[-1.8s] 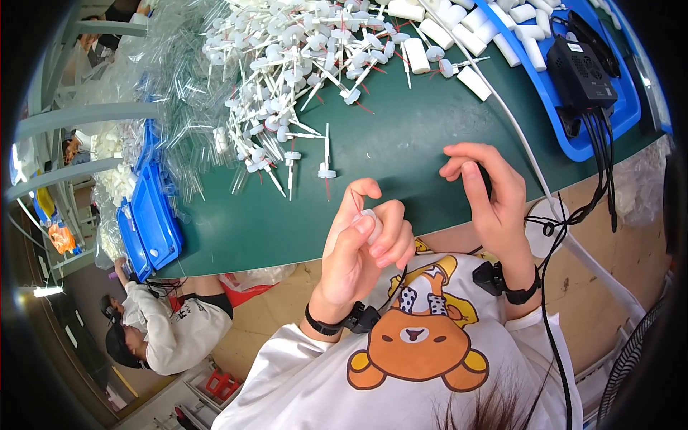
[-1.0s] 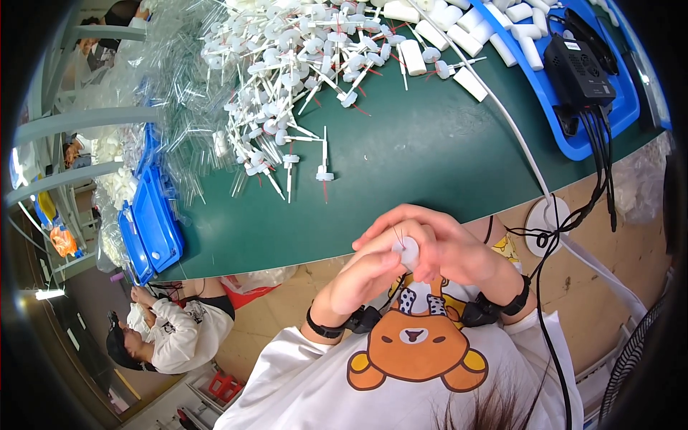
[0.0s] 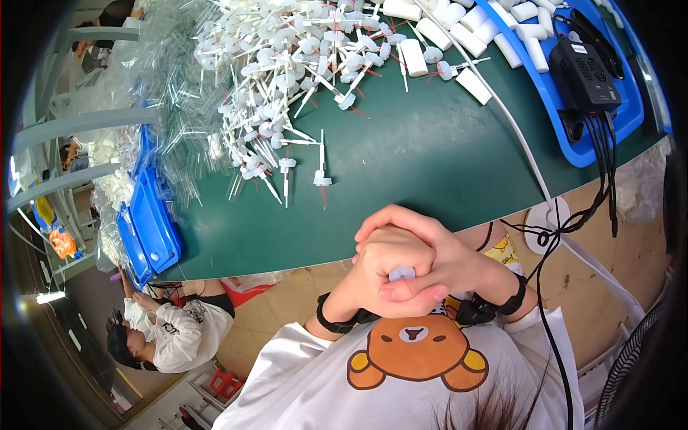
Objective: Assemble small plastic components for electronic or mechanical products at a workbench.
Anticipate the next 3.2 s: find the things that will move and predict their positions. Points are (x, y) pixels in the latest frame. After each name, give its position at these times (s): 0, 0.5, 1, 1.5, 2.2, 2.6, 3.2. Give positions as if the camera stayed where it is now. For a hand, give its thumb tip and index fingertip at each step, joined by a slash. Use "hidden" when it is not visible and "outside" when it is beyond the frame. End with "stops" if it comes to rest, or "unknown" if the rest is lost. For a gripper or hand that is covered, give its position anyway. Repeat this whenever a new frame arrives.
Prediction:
white cylindrical plastic assembly with red wire: (402, 275) (404, 274) (407, 263) (408, 250) (414, 284) (417, 274) (391, 288)
left hand: (434, 296)/(407, 282) (440, 291)/(409, 280) (446, 281)/(413, 271) (423, 269)/(419, 239) (399, 286)/(439, 277) (410, 286)/(448, 272) (429, 310)/(397, 291)
right hand: (385, 292)/(362, 237) (389, 292)/(364, 239) (394, 285)/(369, 234) (393, 275)/(368, 229) (447, 218)/(393, 277) (445, 263)/(378, 263) (365, 311)/(345, 252)

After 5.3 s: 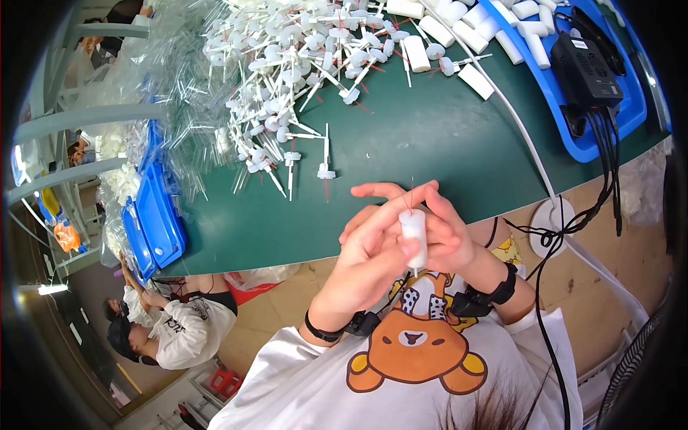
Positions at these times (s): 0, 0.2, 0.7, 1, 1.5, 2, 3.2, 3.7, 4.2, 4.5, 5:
white cylindrical plastic assembly with red wire: (414, 236) (413, 252) (413, 261) (419, 256) (418, 264) (421, 280) hidden hidden hidden hidden hidden
left hand: (403, 231)/(421, 182) (424, 278)/(426, 200) (441, 286)/(422, 241) (445, 265)/(430, 240) (416, 232)/(439, 222) (419, 250)/(434, 253) (332, 226)/(321, 210) (369, 213)/(376, 209) (374, 220)/(380, 218) (376, 239)/(382, 237) (370, 248)/(373, 244)
right hand: (428, 175)/(357, 192) (416, 209)/(355, 206) (437, 228)/(360, 206) (436, 245)/(371, 207) (415, 231)/(419, 283) (427, 252)/(421, 284) (439, 224)/(416, 242) (429, 261)/(427, 249) (458, 220)/(459, 183) (463, 229)/(462, 190) (450, 214)/(448, 183)

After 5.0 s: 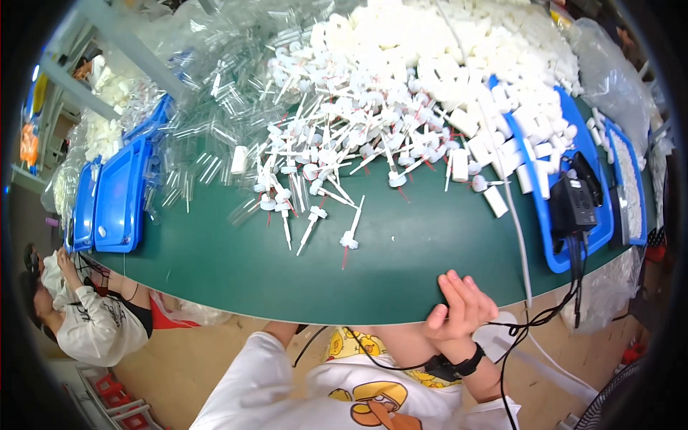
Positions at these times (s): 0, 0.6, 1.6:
left hand: (319, 324)/(322, 321) (392, 426)/(419, 405) (429, 124)/(429, 130)
right hand: (441, 305)/(444, 278) (438, 239)/(458, 205) (435, 154)/(430, 133)

